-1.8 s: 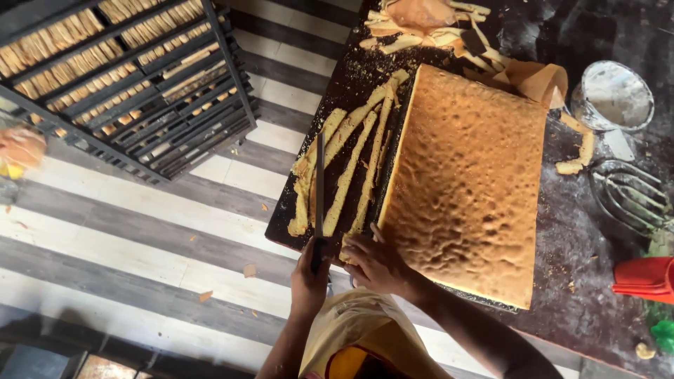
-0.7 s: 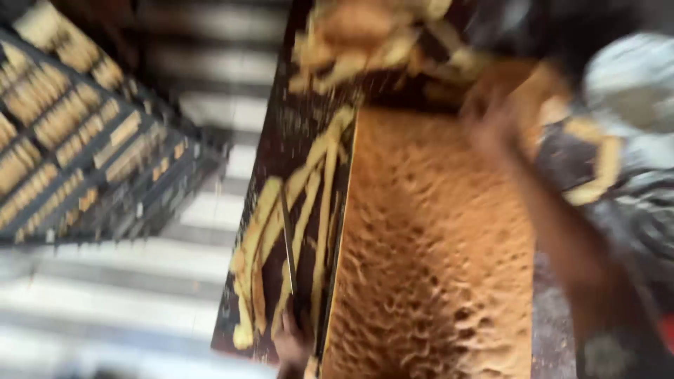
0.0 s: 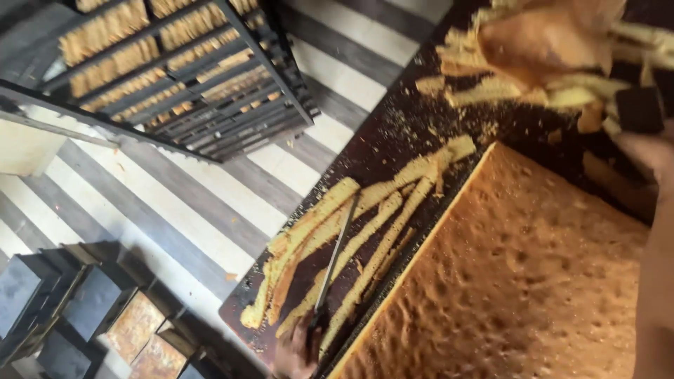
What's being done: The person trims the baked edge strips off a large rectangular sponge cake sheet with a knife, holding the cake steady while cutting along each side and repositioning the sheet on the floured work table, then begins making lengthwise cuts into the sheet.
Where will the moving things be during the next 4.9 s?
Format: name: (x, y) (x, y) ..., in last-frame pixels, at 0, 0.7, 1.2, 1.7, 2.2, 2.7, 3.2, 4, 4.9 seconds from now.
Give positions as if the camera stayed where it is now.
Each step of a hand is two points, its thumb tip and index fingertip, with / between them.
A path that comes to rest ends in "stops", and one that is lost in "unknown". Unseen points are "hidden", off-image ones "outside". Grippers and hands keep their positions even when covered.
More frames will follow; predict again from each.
long knife with black handle: (333, 268) (323, 320) (283, 343) outside outside outside outside outside outside
left hand: (318, 328)/(310, 309) (304, 354)/(296, 335) outside/(262, 378) outside outside outside outside outside outside

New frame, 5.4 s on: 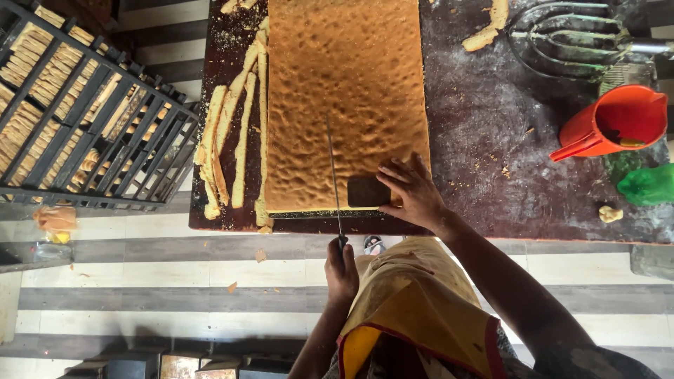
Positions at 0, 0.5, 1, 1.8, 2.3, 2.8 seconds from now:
long knife with black handle: (336, 189) (346, 196) (319, 206) (305, 198) (312, 197) (309, 204)
small dark rectangular guide block: (368, 192) (367, 192) (353, 189) (330, 196) (330, 196) (331, 191)
left hand: (345, 246)/(346, 241) (347, 241)/(349, 235) (329, 251)/(338, 245) (317, 252)/(324, 246) stops
right hand: (380, 210)/(379, 174) (378, 209)/(378, 175) (363, 210)/(363, 173) (344, 210)/(341, 179) stops

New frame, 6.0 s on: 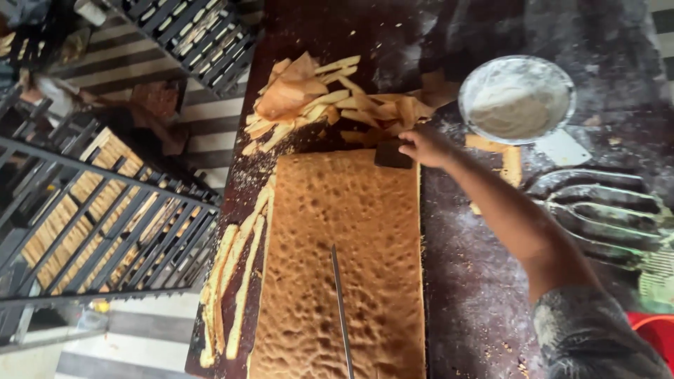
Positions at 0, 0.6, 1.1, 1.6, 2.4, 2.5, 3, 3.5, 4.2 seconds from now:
long knife with black handle: hidden hidden (353, 241) (374, 197) (341, 203) (338, 205) (341, 212) (348, 198) (311, 201)
small dark rectangular guide block: (394, 156) (392, 155) (398, 159) (396, 163) (372, 156) (362, 162) (367, 163) (369, 165) (344, 162)
right hand: (399, 148)/(401, 137) (402, 170)/(404, 154) (408, 174)/(408, 145) (409, 177)/(405, 156) (381, 174)/(385, 136) (373, 176)/(375, 135) (375, 180)/(380, 139) (381, 180)/(379, 158) (354, 177)/(356, 142)

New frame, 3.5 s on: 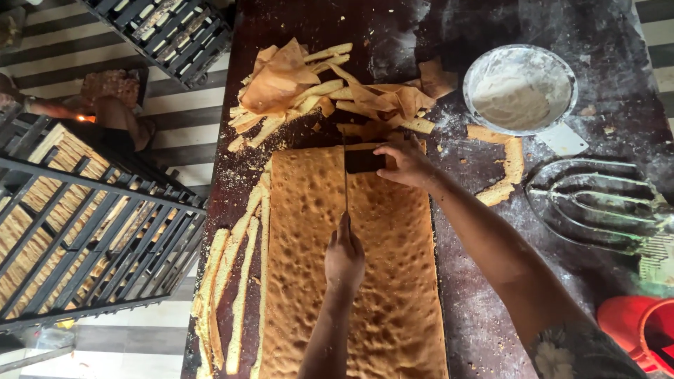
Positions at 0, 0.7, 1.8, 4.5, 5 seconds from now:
long knife with black handle: (347, 196) (310, 201) (314, 193) hidden hidden
small dark rectangular guide block: (364, 160) (339, 158) (339, 163) (403, 269) (435, 287)
left hand: (350, 233)/(343, 212) (319, 256)/(312, 232) (318, 239)/(311, 219) unknown
right hand: (378, 175)/(375, 152) (351, 173)/(351, 136) (352, 177)/(350, 151) (416, 286)/(418, 258) (445, 305)/(461, 287)

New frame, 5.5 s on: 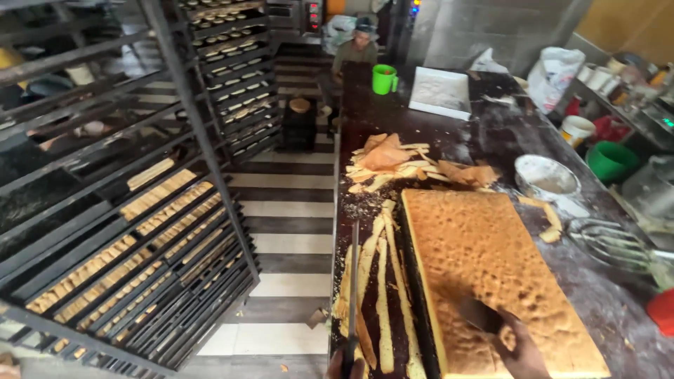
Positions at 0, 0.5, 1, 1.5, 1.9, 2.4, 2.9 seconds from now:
long knife with black handle: hidden (421, 277) (356, 322) (383, 296) (429, 306) (456, 307) (487, 306)
small dark rectangular guide block: (481, 315) (485, 324) (469, 320) (480, 322) (469, 259) (467, 258) (462, 264)
right hand: (496, 331)/(511, 307) (499, 348)/(511, 325) (484, 342)/(490, 310) (504, 348)/(496, 318) (482, 272)/(477, 248) (481, 270)/(473, 246) (473, 275)/(464, 261)

